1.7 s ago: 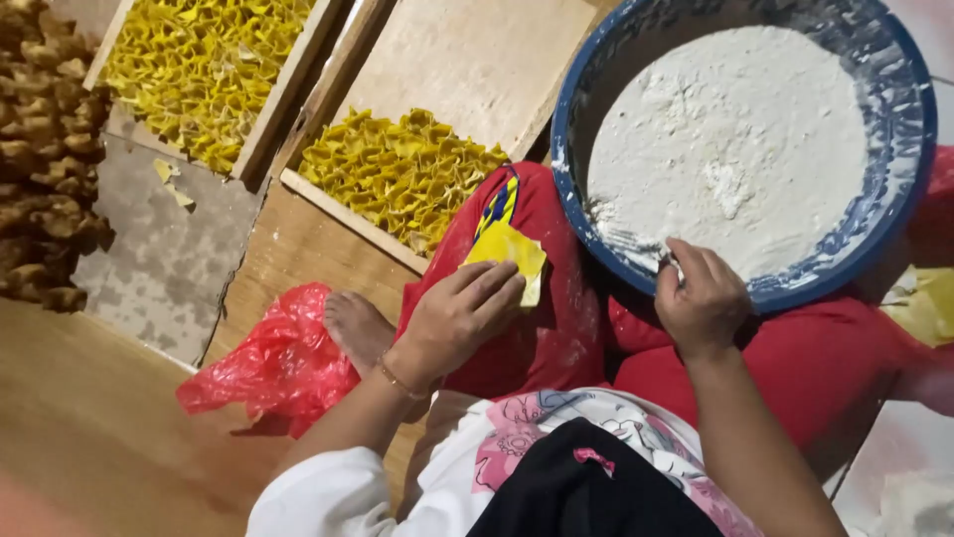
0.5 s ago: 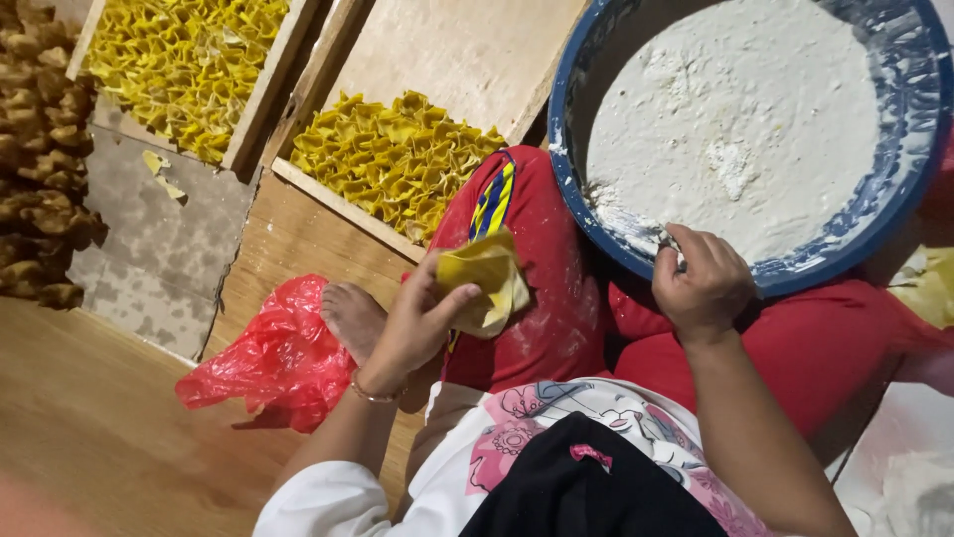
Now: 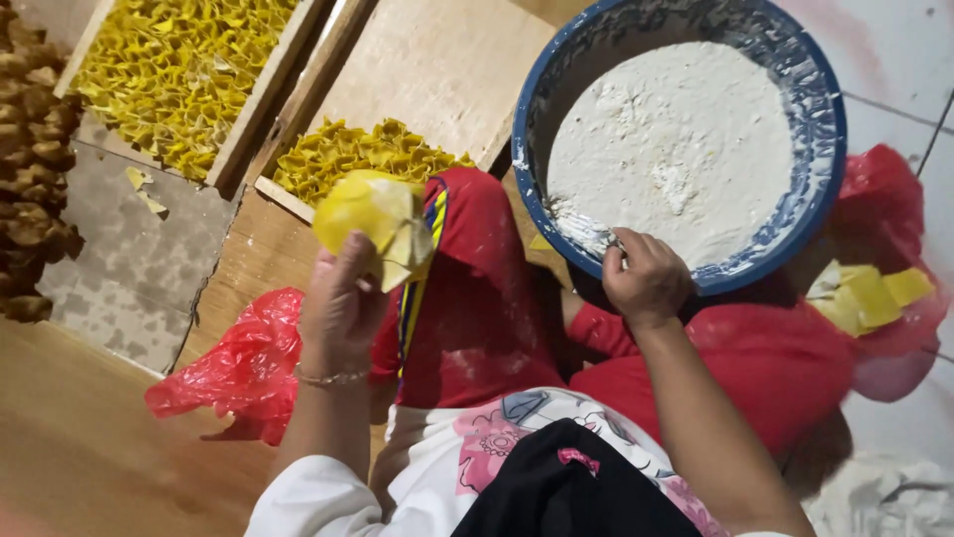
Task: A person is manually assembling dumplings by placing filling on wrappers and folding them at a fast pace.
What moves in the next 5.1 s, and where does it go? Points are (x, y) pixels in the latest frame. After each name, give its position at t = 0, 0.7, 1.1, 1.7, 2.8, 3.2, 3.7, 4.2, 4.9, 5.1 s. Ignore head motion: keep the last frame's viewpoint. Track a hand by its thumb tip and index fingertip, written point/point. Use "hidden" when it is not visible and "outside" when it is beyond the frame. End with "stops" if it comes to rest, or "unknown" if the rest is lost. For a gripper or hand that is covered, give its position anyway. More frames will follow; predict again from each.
metal fork: (614, 243) (633, 226) (629, 230) (636, 248) (641, 268) (639, 258) (623, 255) (596, 261) (618, 255) (652, 253)
stack of yellow wrappers: (374, 227) (231, 299) (277, 209) (213, 143) (412, 98) (509, 277) (536, 289) (508, 276) (509, 285) (491, 299)
yellow dumpling wrapper: hidden hidden hidden hidden hidden hidden hidden hidden (511, 264) (490, 254)
left hand: (359, 233)/(354, 231) (204, 324)/(215, 290) (266, 210)/(254, 209) (179, 126)/(202, 165) (399, 87)/(396, 84) (517, 261)/(509, 263) (530, 299)/(520, 262) (519, 320)/(511, 313) (501, 312)/(501, 304) (475, 254)/(477, 258)
right hand: (621, 248)/(617, 231) (641, 231)/(639, 219) (635, 237)/(634, 227) (640, 255)/(643, 250) (645, 278)/(649, 273) (646, 266)/(648, 274) (634, 271)/(635, 281) (608, 277)/(612, 296) (624, 269)/(626, 266) (662, 285)/(663, 256)

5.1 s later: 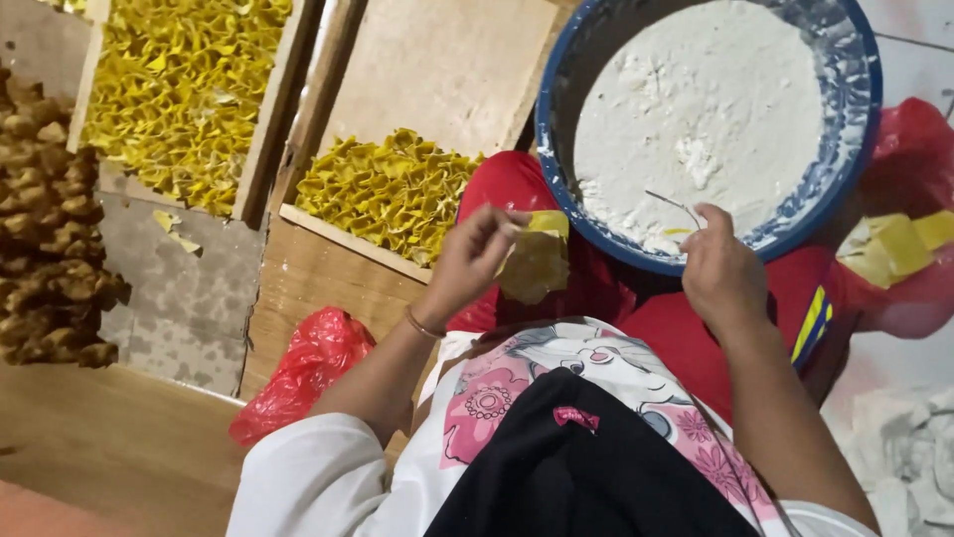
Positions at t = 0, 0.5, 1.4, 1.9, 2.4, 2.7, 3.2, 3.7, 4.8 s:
metal fork: (687, 210) (656, 226) (659, 252) (655, 246) (667, 245) (666, 249) (646, 246) (599, 229) (660, 214)
yellow dumpling wrapper: (531, 228) (506, 219) (522, 224) (522, 220) (514, 206) (518, 208) (519, 199) (570, 214) (600, 205)
left hand: (516, 230)/(519, 233) (477, 206)/(483, 196) (490, 210)/(490, 219) (492, 205)/(493, 220) (477, 191)/(484, 207) (475, 195)/(483, 207) (485, 188)/(496, 213) (532, 187)/(542, 218) (572, 229)/(581, 203)
right hand: (700, 241)/(699, 213) (677, 244)/(667, 233) (681, 259)/(663, 253) (679, 259)/(660, 257) (689, 251)/(673, 251) (691, 256)/(675, 259) (674, 262)/(662, 252) (610, 243)/(610, 236) (617, 213)/(621, 209)

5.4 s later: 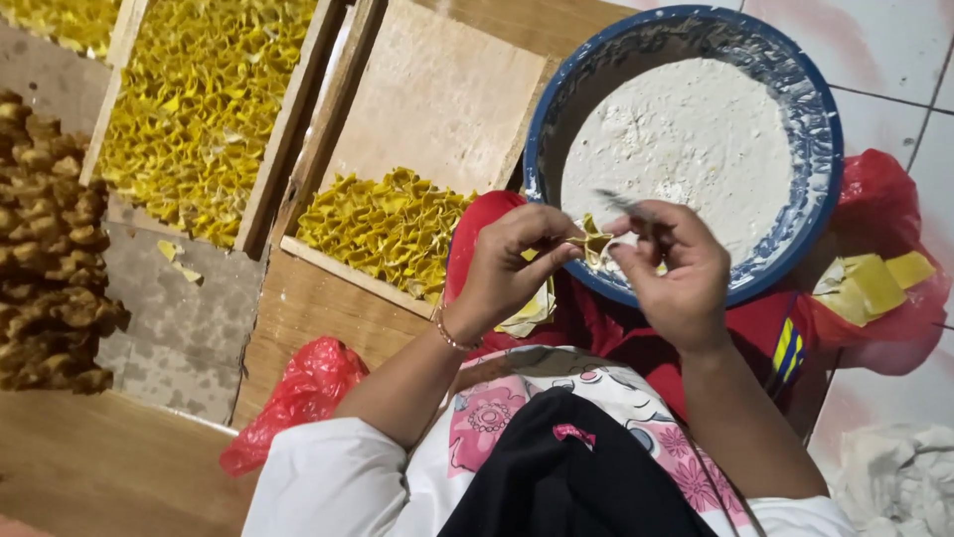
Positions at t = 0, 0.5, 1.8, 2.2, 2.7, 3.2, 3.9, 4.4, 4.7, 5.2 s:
metal fork: (637, 213) (635, 229) (631, 253) (632, 242) (625, 255) (591, 236) (630, 215) (607, 227) (609, 210) (658, 217)
yellow dumpling wrapper: (593, 243) (539, 249) hidden hidden hidden hidden hidden hidden hidden hidden
yellow dumpling wrapper: hidden hidden (518, 266) (522, 251) (511, 226) (556, 229) (574, 218) (570, 230) (568, 231) (418, 180)
left hand: (582, 248)/(583, 237) (533, 261)/(544, 242) (532, 300)/(532, 291) (511, 266)/(512, 264) (498, 221)/(494, 207) (523, 206)/(542, 212) (558, 253)/(561, 198) (566, 230)/(571, 219) (562, 240)/(574, 205) (425, 181)/(428, 183)
right hand: (611, 245)/(630, 213) (619, 264)/(635, 219) (648, 264)/(636, 252) (655, 254)/(638, 247) (646, 268)/(632, 264) (600, 248)/(598, 237) (593, 219)/(600, 212) (580, 224)/(594, 199) (591, 239)/(606, 192) (642, 251)/(660, 211)

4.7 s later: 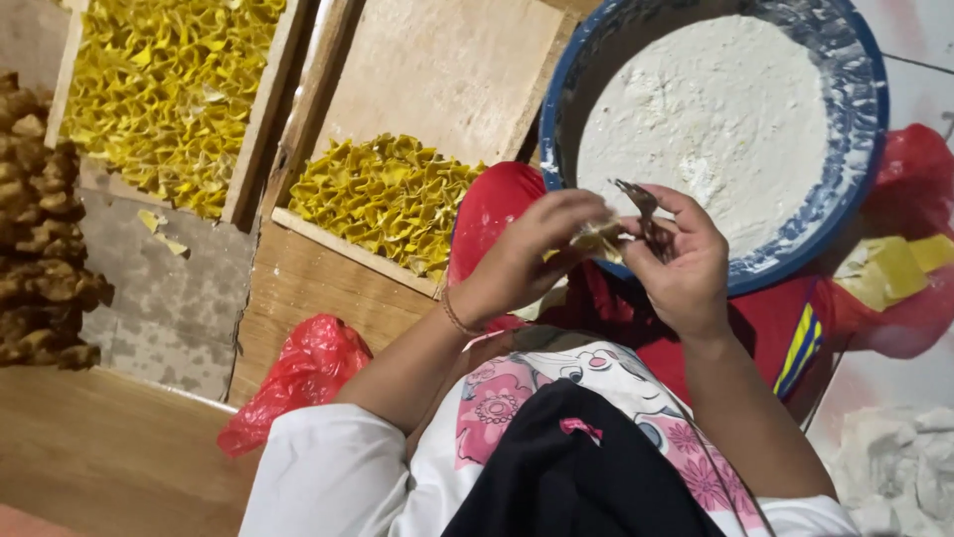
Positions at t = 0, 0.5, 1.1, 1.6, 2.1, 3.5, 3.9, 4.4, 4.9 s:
metal fork: (644, 212) (692, 214) (705, 225) (640, 219) (638, 236) (634, 226) (625, 219) (631, 200) (653, 222)
yellow dumpling wrapper: (599, 237) (429, 167) (362, 130) hidden hidden hidden hidden hidden hidden
yellow dumpling wrapper: hidden (545, 285) (545, 285) (543, 278) (547, 272) (595, 233) (591, 234) (535, 202) (322, 138)
left hand: (593, 249)/(610, 214) (436, 167)/(440, 171) (369, 131)/(377, 140) (535, 306)/(541, 302) (540, 291)/(544, 284) (569, 232)/(580, 218) (582, 230)/(586, 218) (506, 220)/(507, 207) (303, 140)/(310, 139)
right hand: (622, 243)/(642, 193) (672, 250)/(695, 208) (686, 255)/(704, 229) (660, 237)/(647, 220) (660, 247)/(645, 242) (612, 223)/(616, 229) (602, 233)/(623, 203) (619, 237)/(636, 195) (651, 249)/(667, 222)

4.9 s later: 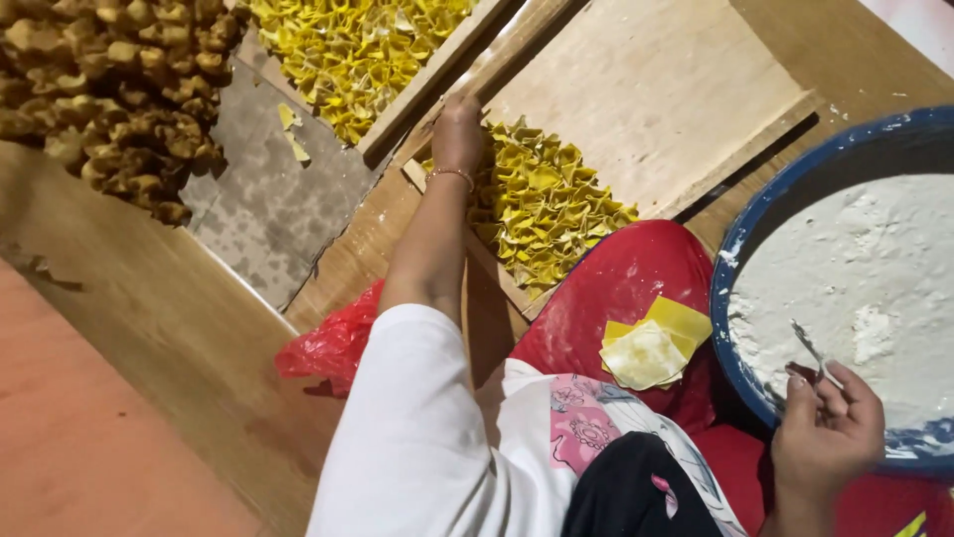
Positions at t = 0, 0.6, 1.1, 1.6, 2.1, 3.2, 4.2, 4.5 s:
metal fork: (815, 358) (780, 348) (766, 341) (742, 321) (749, 329) (850, 347) (878, 360) (864, 348)
yellow dumpling wrapper: (644, 357) (644, 357) (649, 350) (661, 284) (710, 287) (809, 354) (504, 122) (490, 84)
left hand: (468, 116)/(475, 118) (538, 167)/(559, 140) (647, 392)/(656, 386) (643, 260)/(646, 269) (686, 258)/(702, 270) (790, 344)/(801, 335) (497, 119)/(496, 122) (490, 90)/(488, 85)
right hand: (799, 383)/(833, 366) (801, 382)/(795, 358) (788, 369)/(775, 354) (754, 342)/(749, 328) (756, 353)/(767, 346) (808, 357)/(853, 335) (836, 369)/(861, 357) (828, 359)/(845, 348)

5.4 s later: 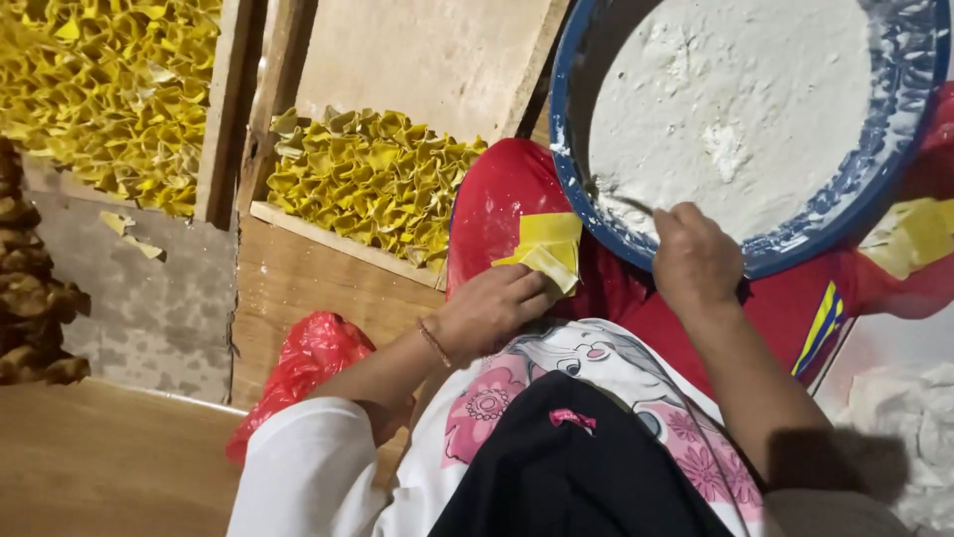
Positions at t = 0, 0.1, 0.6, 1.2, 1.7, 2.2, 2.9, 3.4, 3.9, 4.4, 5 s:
metal fork: (644, 209) (651, 218) (646, 216) (617, 225) (700, 224) (657, 234) (737, 203) (718, 206) (687, 203) (655, 217) (636, 209)
yellow dumpling wrapper: (549, 267) (544, 267) (518, 234) (564, 189) (613, 207) (614, 225) (407, 168) (326, 97) hidden hidden hidden
yellow dumpling wrapper: hidden hidden hidden hidden hidden hidden (544, 282) (544, 282) (544, 282) (535, 272) (504, 222)
left hand: (544, 315)/(550, 303) (535, 321)/(546, 306) (518, 227)/(524, 238) (527, 182)/(552, 181) (602, 276)/(608, 198) (619, 237)/(619, 226) (394, 182)/(391, 175) (308, 91)/(316, 90) (331, 90)/(349, 105) (529, 313)/(535, 303) (487, 210)/(501, 197)
right hand: (672, 230)/(657, 216) (677, 238)/(661, 224) (670, 238)/(658, 227) (642, 241)/(639, 232) (649, 227)/(661, 218) (648, 238)/(665, 218) (695, 235)/(735, 202) (685, 240)/(708, 214) (701, 232)/(702, 209) (683, 231)/(663, 221) (660, 222)/(646, 216)

